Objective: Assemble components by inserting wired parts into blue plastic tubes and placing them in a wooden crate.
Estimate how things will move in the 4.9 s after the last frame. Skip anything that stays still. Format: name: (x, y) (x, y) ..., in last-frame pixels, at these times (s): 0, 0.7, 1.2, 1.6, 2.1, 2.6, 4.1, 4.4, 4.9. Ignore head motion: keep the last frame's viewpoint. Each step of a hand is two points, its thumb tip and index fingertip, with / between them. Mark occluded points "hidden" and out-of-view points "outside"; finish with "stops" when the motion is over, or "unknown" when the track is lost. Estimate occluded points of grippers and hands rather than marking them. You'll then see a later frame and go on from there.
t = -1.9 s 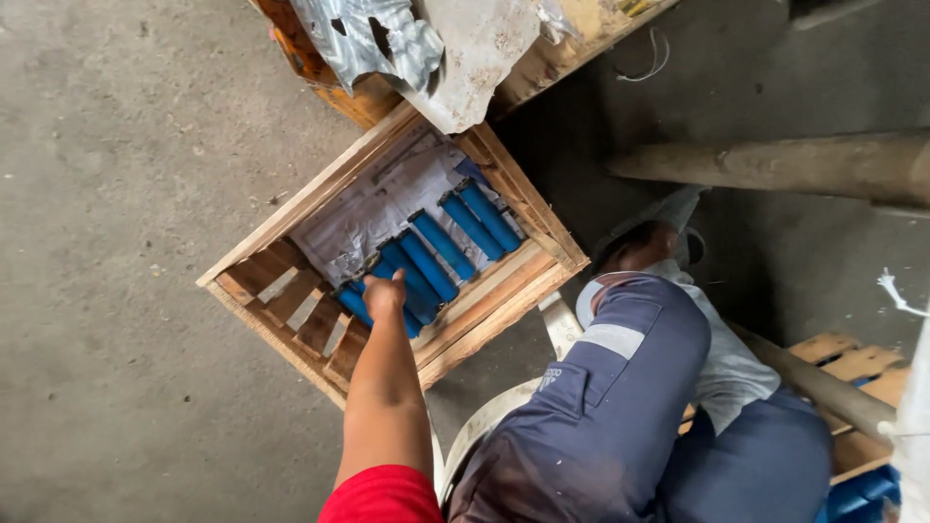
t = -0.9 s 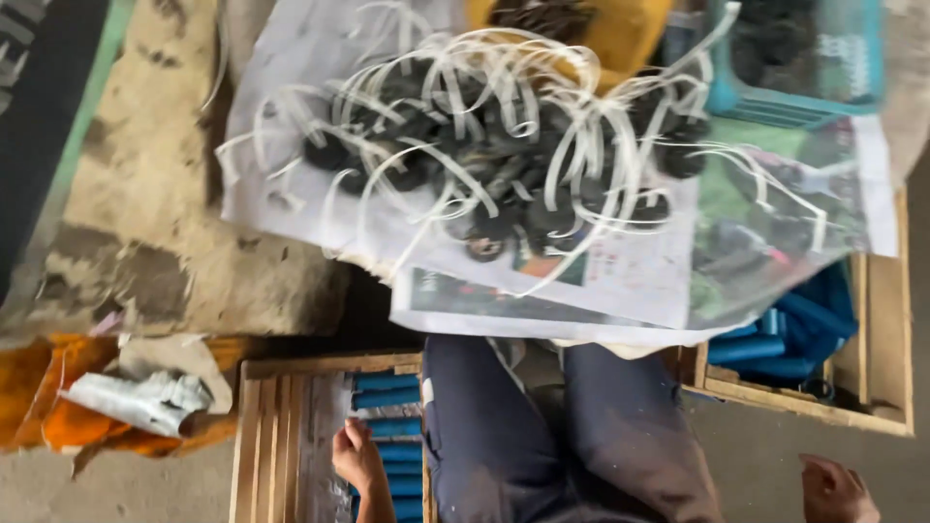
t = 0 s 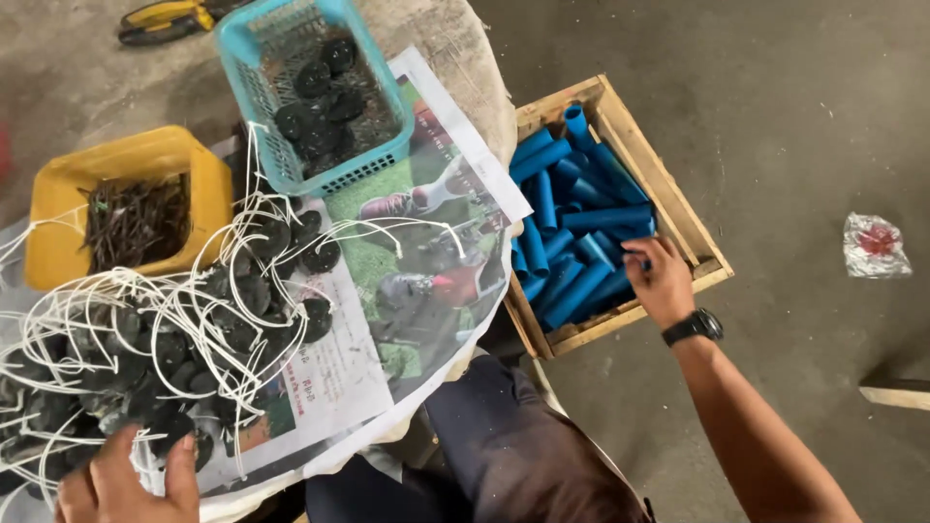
blue plastic tube: (599, 261) (557, 242) (537, 276) (292, 504) (299, 465) (311, 375) (312, 501) (283, 490) outside
black disc with white string: hidden (96, 467) outside hidden hidden hidden hidden hidden outside
left hand: (191, 436)/(132, 430) (151, 447)/(132, 442) outside unknown
right hand: (631, 260)/(623, 250) (568, 247)/(574, 258) (554, 266)/(526, 231) outside/(245, 457) (264, 503)/(252, 384) (299, 408)/(269, 335) outside/(241, 453) outside/(222, 451) outside/(219, 494)

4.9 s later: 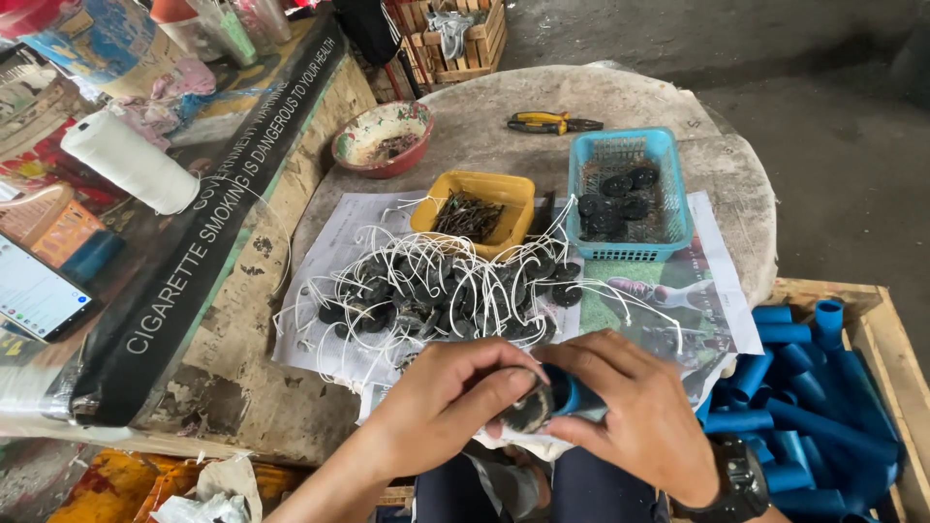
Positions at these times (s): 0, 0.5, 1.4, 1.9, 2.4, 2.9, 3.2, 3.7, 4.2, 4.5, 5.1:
blue plastic tube: (570, 392) (590, 380) (577, 381) (651, 346) (638, 342) (583, 345) (607, 380) (663, 394) (637, 368) (631, 371) (628, 355)
black disc with white string: (526, 402) (557, 370) (553, 357) (680, 279) (690, 293) hidden hidden hidden hidden hidden (593, 359)
left hand: (526, 377)/(544, 384) (565, 410)/(552, 340) (573, 382)/(555, 326) (532, 381)/(520, 338) (606, 399)/(584, 388) (570, 312)/(571, 319) (597, 352)/(589, 363) (654, 358)/(645, 360) (472, 184)/(471, 192) (450, 206)/(449, 207) (542, 303)/(535, 303)
right hand: (538, 429)/(543, 356) (562, 400)/(554, 340) (552, 386)/(567, 341) (712, 295)/(667, 278) (714, 315)/(677, 292) (643, 351)/(623, 330) (624, 397)/(616, 344) (675, 384)/(671, 367) (659, 374)/(661, 371) (657, 389)/(661, 379) (654, 325)/(665, 336)

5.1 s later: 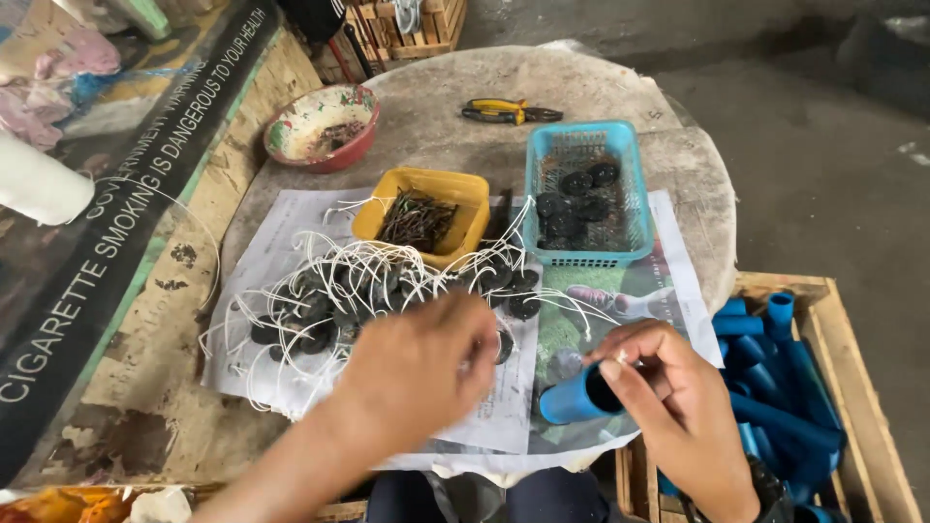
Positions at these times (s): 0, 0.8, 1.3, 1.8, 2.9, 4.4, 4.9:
blue plastic tube: (581, 397) (571, 406) (575, 401) (580, 397) (575, 407) (562, 398) (557, 436)
left hand: (486, 340)/(478, 341) (520, 422)/(507, 409) (529, 405)/(515, 404) (540, 409)/(518, 401) (551, 394)/(528, 390) (517, 425)/(522, 455) (532, 430)/(488, 462)
right hand: (610, 363)/(622, 375) (599, 364)/(581, 366) (602, 363)/(584, 365) (608, 358)/(589, 363) (586, 375)/(572, 386) (548, 418)/(584, 364) (582, 418)/(572, 406)

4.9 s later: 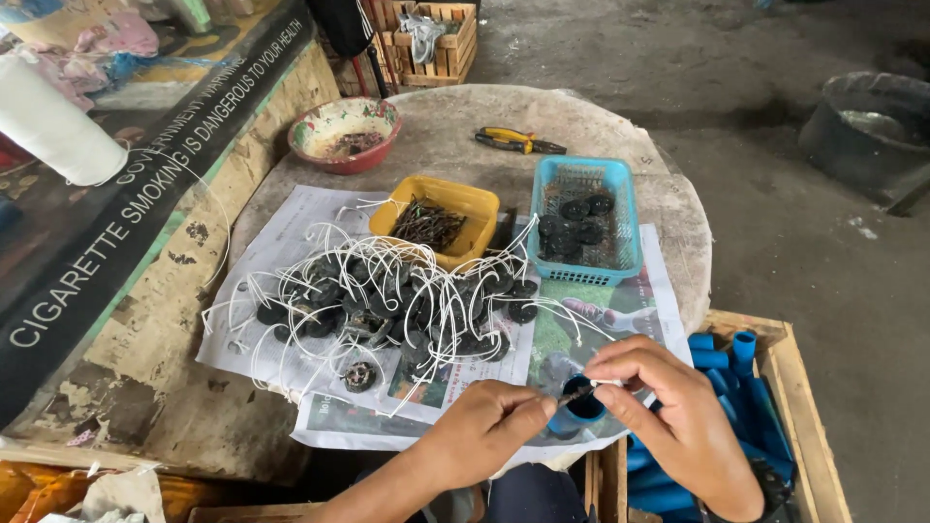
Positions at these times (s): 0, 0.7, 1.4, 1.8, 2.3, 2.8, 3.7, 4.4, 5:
blue plastic tube: (577, 405) (562, 399) (570, 416) (572, 424) (562, 433) (556, 432) (561, 435) (578, 403) (588, 416)
black disc with white string: hidden hidden hidden hidden hidden hidden hidden (514, 425) (489, 432)
rusty metal nail: (575, 394) (565, 401) (556, 409) (555, 428) (557, 454) (550, 446) (560, 447) (622, 405) (668, 374)
left hand: (551, 405)/(509, 431) (565, 418)/(526, 443) (535, 415)/(531, 418) (536, 437)/(517, 443) (540, 458)/(521, 478) (526, 450)/(528, 476) (533, 446)/(536, 476) (524, 452)/(503, 387) (492, 462)/(489, 404)
right hand: (600, 389)/(590, 383) (570, 407)/(576, 408) (576, 440)/(577, 396) (578, 455)/(587, 403) (573, 477)/(574, 424) (562, 476)/(569, 421) (562, 472)/(564, 428) (648, 388)/(620, 369) (639, 420)/(608, 383)

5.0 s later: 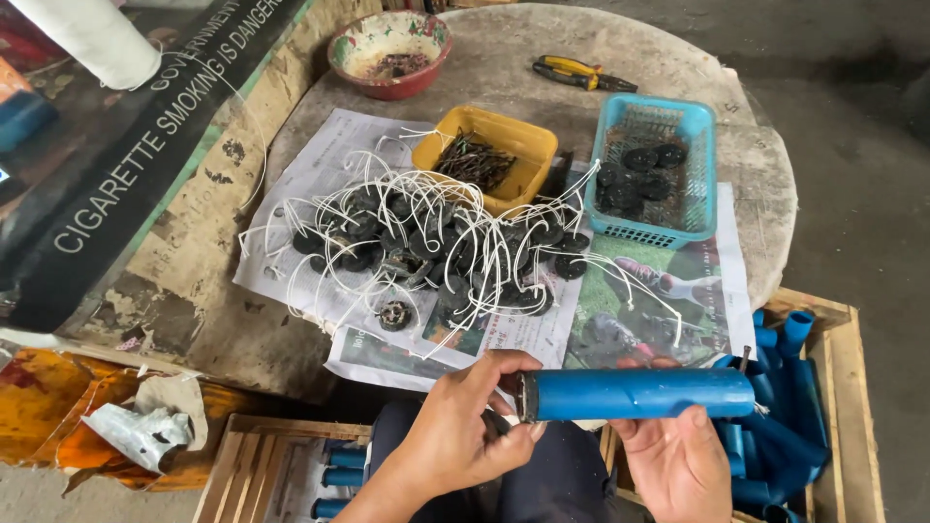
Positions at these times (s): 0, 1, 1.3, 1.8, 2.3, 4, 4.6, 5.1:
blue plastic tube: (639, 394) (495, 410) (314, 490) (261, 509) outside hidden hidden hidden
black disc with white string: (526, 395) (390, 411) (266, 442) (225, 482) outside hidden hidden hidden
rusty metal nail: (744, 360) (567, 389) hidden hidden hidden hidden hidden hidden
left hand: (530, 429)/(531, 368) (382, 439)/(373, 400) (306, 493)/(314, 469) (251, 492)/(261, 492) (319, 520)/outside unknown
right hand: (695, 404)/(661, 358) (529, 431)/(542, 371) (310, 522)/(307, 469) (342, 516)/(323, 485) (451, 398)/(448, 375) (768, 468)/(783, 455) unknown

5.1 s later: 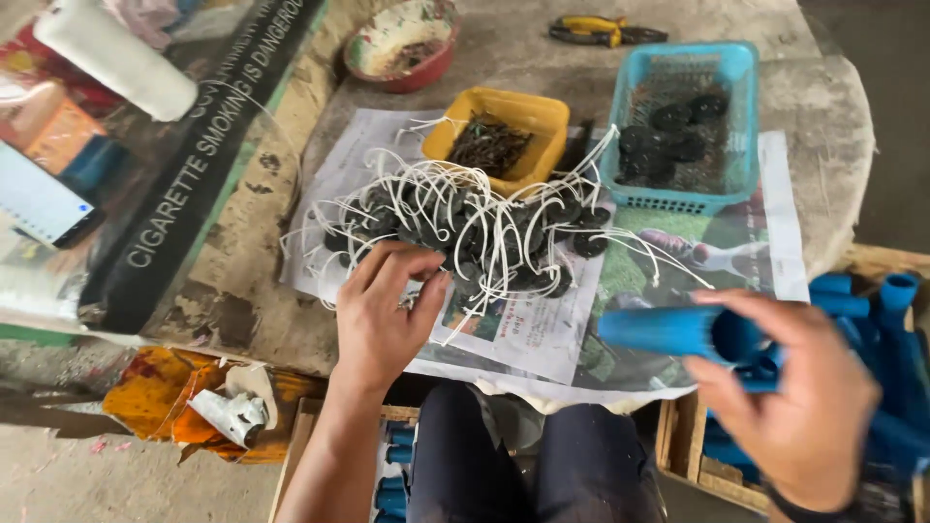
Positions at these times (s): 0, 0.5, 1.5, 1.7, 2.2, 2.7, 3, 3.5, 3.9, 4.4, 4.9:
blue plastic tube: (680, 333) (598, 313) (580, 305) (573, 305) (571, 311) (595, 329) (599, 330) (605, 334) (605, 340) (603, 342) (596, 340)
black disc with white string: hidden (445, 275) (446, 252) (456, 278) (518, 364) (563, 325) (575, 305) (586, 308) (589, 313) (581, 315) (575, 317)
left hand: (442, 272)/(438, 263) (467, 295)/(461, 254) (418, 242)/(477, 214) (426, 264)/(494, 230) (502, 342)/(565, 322) (564, 311)/(596, 299) (583, 299)/(593, 273) (584, 288)/(590, 278) (578, 308)/(581, 263) (591, 375)/(584, 276) (591, 365)/(586, 274)
right hand: (690, 356)/(711, 300) (582, 336)/(611, 280) (569, 329)/(594, 275) (563, 326)/(581, 273) (560, 333)/(575, 276) (576, 346)/(597, 292) (578, 346)/(602, 293) (579, 342)/(605, 290) (584, 344)/(605, 297) (574, 351)/(600, 297) (582, 352)/(598, 298)

